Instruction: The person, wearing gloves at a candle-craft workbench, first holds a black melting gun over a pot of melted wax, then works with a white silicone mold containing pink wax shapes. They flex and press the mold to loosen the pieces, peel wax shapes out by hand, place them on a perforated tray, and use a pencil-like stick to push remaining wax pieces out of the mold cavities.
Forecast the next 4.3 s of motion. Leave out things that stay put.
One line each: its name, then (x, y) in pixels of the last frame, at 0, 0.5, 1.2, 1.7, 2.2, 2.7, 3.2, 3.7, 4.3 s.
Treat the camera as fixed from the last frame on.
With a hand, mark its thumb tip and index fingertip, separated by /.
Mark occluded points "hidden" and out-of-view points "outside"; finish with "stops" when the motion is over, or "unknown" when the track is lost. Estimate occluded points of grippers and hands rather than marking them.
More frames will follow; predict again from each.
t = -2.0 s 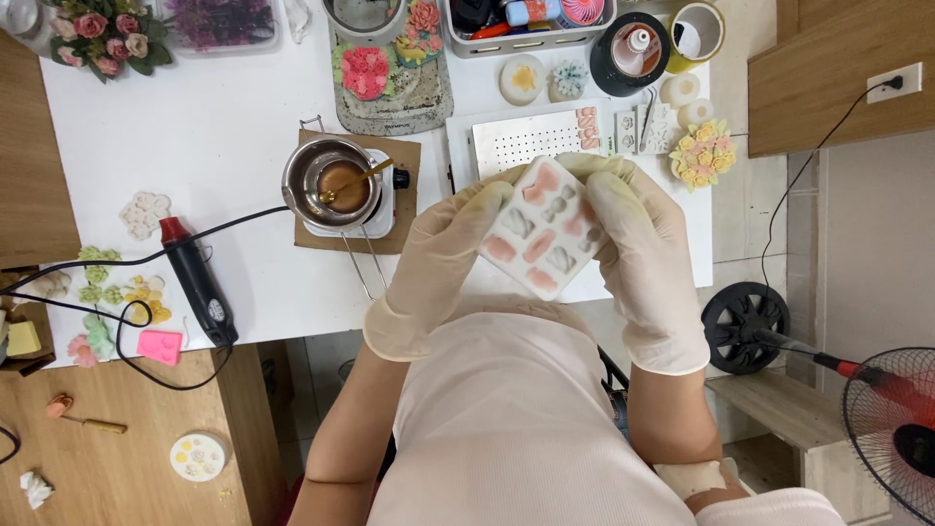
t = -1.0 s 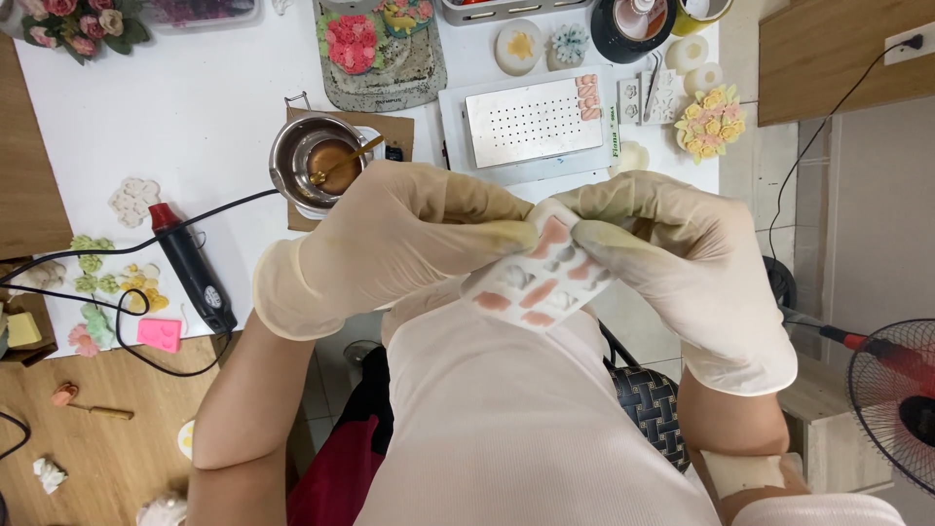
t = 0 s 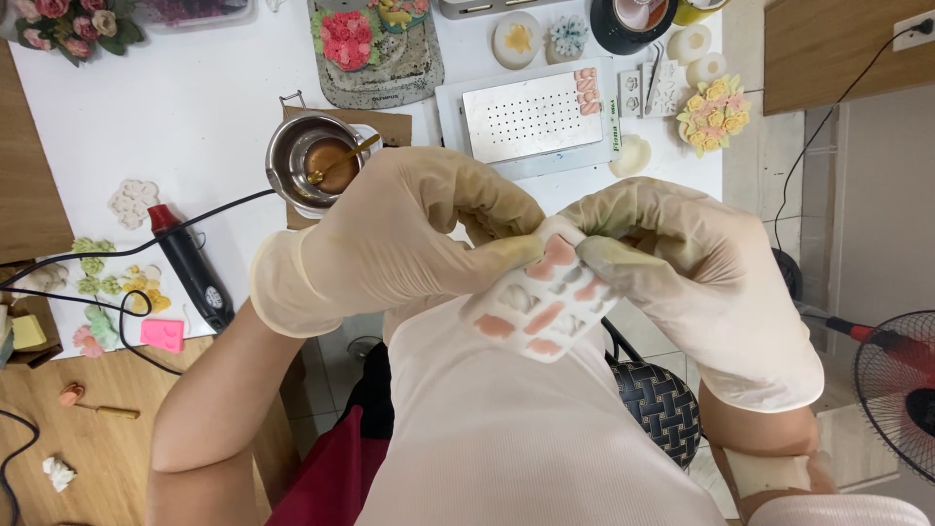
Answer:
white silicone bow mold: (544, 292) (552, 279) (512, 218) (511, 236) (511, 249) (507, 256) (502, 244) (498, 251) (493, 238)
pink wax bow: (551, 259) (558, 241) (548, 192) (546, 214) (543, 240) (538, 249) (535, 234) (530, 249) (526, 227)
left hand: (532, 252)/(532, 232) (533, 241)/(539, 217) (490, 174)/(511, 171) (479, 175)/(508, 173) (490, 183)/(520, 190) (486, 185)/(520, 193) (480, 177)/(518, 191) (487, 184)/(516, 202) (478, 174)/(511, 192)
right hand: (599, 267)/(576, 220) (600, 245)/(578, 209) (595, 199)/(592, 163) (587, 217)/(578, 198) (587, 240)/(577, 207) (597, 261)/(580, 218) (572, 239)/(573, 205) (568, 250)/(565, 212) (558, 233)/(564, 204)

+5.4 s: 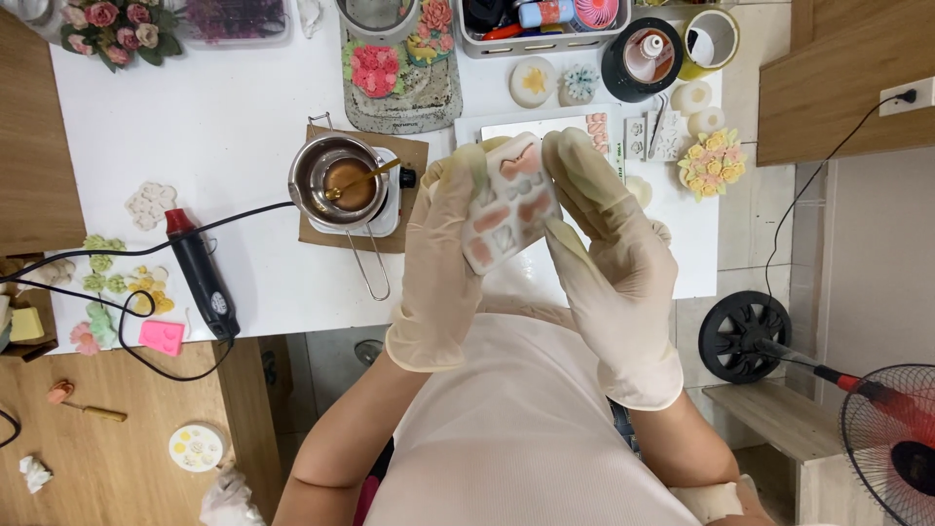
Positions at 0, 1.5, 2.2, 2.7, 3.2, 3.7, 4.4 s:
white silicone bow mold: (508, 203) (511, 202) (528, 214) (535, 225) (545, 156) (577, 144) (584, 173)
pink wax bow: (520, 164) (528, 164) (558, 179) (549, 184) (507, 122) (525, 149) (526, 205)
left hand: (458, 164)/(491, 157) (462, 166)/(483, 162) (519, 203)/(525, 188) (507, 175)/(519, 175) (469, 150)/(501, 132) (511, 188)/(517, 170) (508, 170)/(521, 184)
right hand: (549, 231)/(578, 141) (563, 212)/(590, 134) (582, 188)/(567, 174) (582, 190)/(566, 174) (538, 199)/(552, 148) (580, 184)/(583, 162) (568, 206)/(577, 164)

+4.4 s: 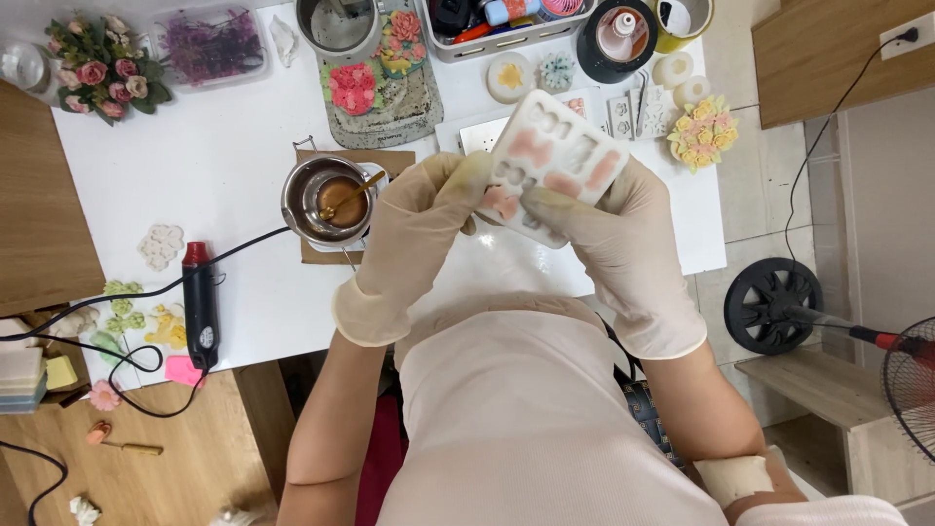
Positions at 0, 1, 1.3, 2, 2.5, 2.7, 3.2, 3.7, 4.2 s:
white silicone bow mold: (552, 165) (578, 169) (581, 178) (596, 164) (573, 169) (552, 206) (630, 146) (562, 160) (496, 233)
pink wax bow: (500, 203) (514, 210) (514, 219) (527, 206) (515, 183) (495, 187) (476, 182) (400, 180) (375, 176)
left hand: (477, 172)/(493, 183) (491, 180)/(512, 182) (491, 189)/(515, 188) (491, 181)/(526, 170) (442, 161)/(517, 139) (429, 153)/(520, 121) (386, 154)/(491, 105) (301, 161)/(406, 100) (275, 168)/(379, 108)
right hand: (539, 200)/(544, 157) (560, 207)/(571, 155) (562, 219)/(575, 166) (571, 203)/(583, 151) (541, 197)/(575, 157) (534, 213)/(559, 184) (628, 162)/(640, 130) (641, 141)/(596, 116) (533, 196)/(504, 202)

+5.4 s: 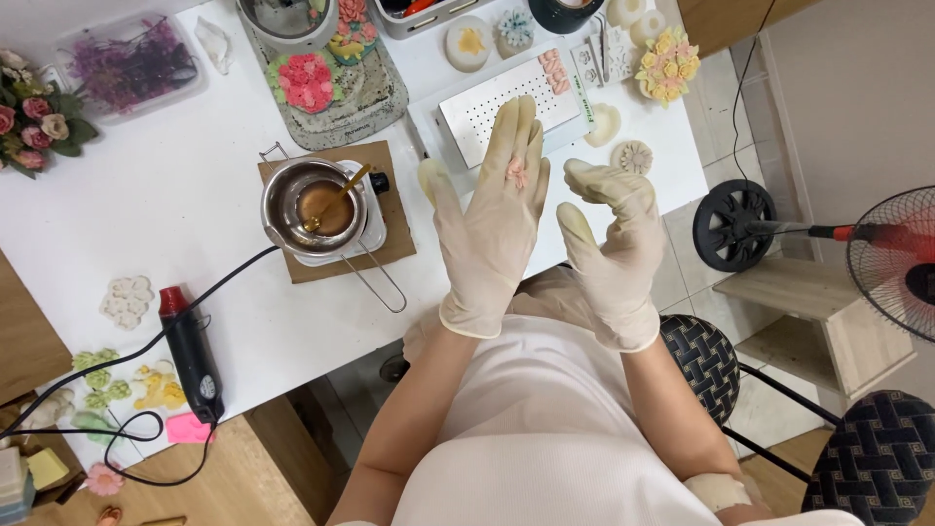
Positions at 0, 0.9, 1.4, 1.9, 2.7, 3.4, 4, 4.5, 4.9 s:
pink wax bow: (516, 172) (589, 142) (631, 112) (647, 99) (645, 99) (604, 112) (558, 122) (551, 120) (538, 127)
left hand: (425, 170)/(514, 108) (518, 158)/(559, 89) (563, 146)/(603, 91) (604, 155)/(624, 105) (540, 95)/(631, 47) (518, 100)/(589, 53) (504, 116)/(541, 73) (504, 116)/(532, 72) (488, 121)/(518, 74)
right hand: (560, 208)/(576, 177) (602, 160)/(608, 125) (641, 127)/(649, 95) (660, 109)/(665, 85) (637, 127)/(679, 62) (593, 146)/(611, 107) (565, 143)/(561, 113) (548, 142)/(544, 114) (536, 147)/(536, 115)

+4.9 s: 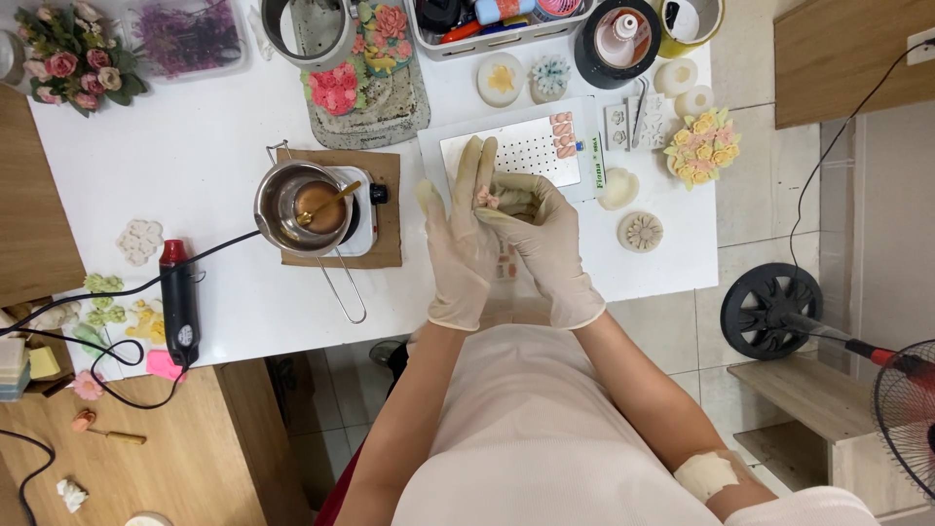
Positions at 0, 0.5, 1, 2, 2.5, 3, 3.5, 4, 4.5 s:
pink wax bow: (486, 197) (475, 192) (485, 186) (508, 170) (512, 163) stops
left hand: (425, 185)/(480, 142) (424, 194)/(471, 153) (425, 187)/(475, 154) (430, 204)/(423, 173) (429, 209)/(422, 178) (447, 216)/(431, 183) (439, 218)/(426, 185) (470, 217)/(441, 174) (524, 193)/(500, 138)
right hand: (485, 214)/(498, 182) (486, 192)/(485, 181) (501, 177)/(491, 174) (517, 170)/(513, 155) (524, 191)/(540, 144) (485, 222)/(488, 165) (485, 221)/(488, 165) (529, 202)/(545, 158) (585, 184)/(601, 153)

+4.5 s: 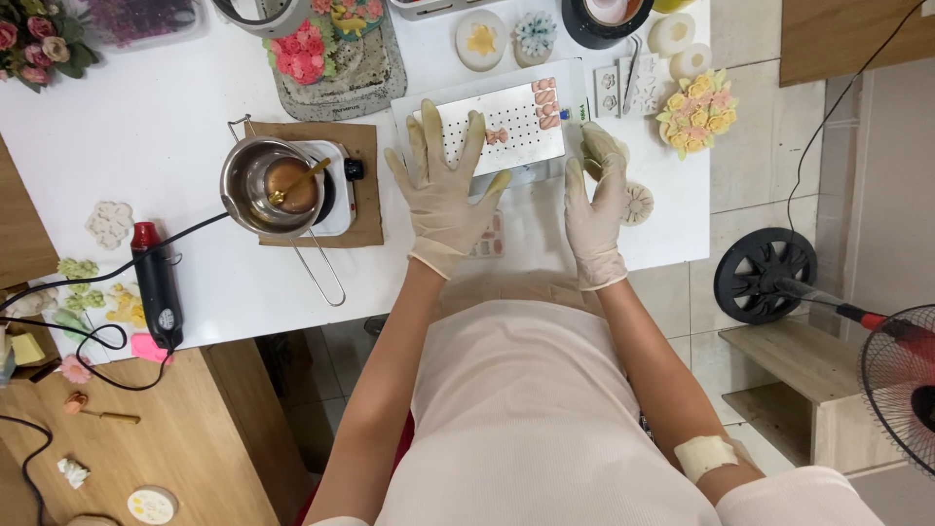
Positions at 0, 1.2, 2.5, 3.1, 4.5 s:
pink wax bow: (495, 136) (555, 132) (555, 128) (553, 119) (553, 119)
left hand: (506, 176)/(477, 117) (578, 182)/(538, 119) (577, 175)/(541, 113) (573, 171)/(530, 114) (461, 212)/(471, 209)
right hand: (570, 165)/(587, 131) (563, 146)/(574, 118) (563, 136)/(574, 119) (592, 133)/(598, 107) (519, 214)/(503, 221)

